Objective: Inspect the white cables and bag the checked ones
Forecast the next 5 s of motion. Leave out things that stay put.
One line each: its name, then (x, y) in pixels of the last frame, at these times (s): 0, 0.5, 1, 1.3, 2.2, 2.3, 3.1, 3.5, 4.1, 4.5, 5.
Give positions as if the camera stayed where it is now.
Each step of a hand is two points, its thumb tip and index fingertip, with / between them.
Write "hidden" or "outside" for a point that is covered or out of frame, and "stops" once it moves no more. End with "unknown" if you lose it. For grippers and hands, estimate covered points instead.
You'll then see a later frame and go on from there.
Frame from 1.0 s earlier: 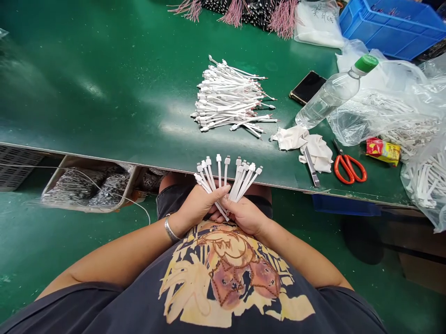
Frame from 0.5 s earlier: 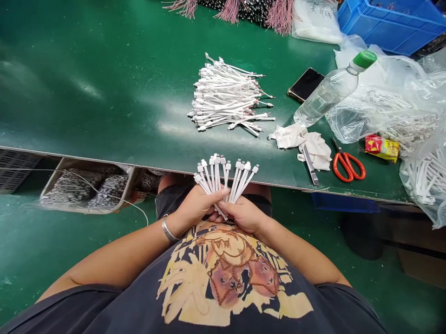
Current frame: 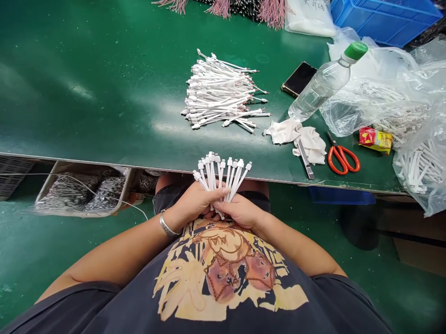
left hand: (229, 189)/(228, 195) (232, 191)/(228, 196) (233, 190)/(226, 195) (233, 191)/(229, 192) (223, 185)/(225, 193) (223, 186)/(223, 196) (209, 186)/(210, 204) (209, 185)/(209, 200) (211, 185)/(211, 198) (209, 184)/(210, 198) (205, 186)/(207, 200)
right hand: (211, 203)/(206, 210) (212, 202)/(207, 212) (213, 203)/(210, 211) (212, 203)/(209, 210) (211, 201)/(205, 208) (211, 201)/(205, 208) (211, 197)/(205, 204) (213, 194)/(203, 203) (215, 191)/(201, 201) (212, 196)/(200, 205) (207, 199)/(200, 198)

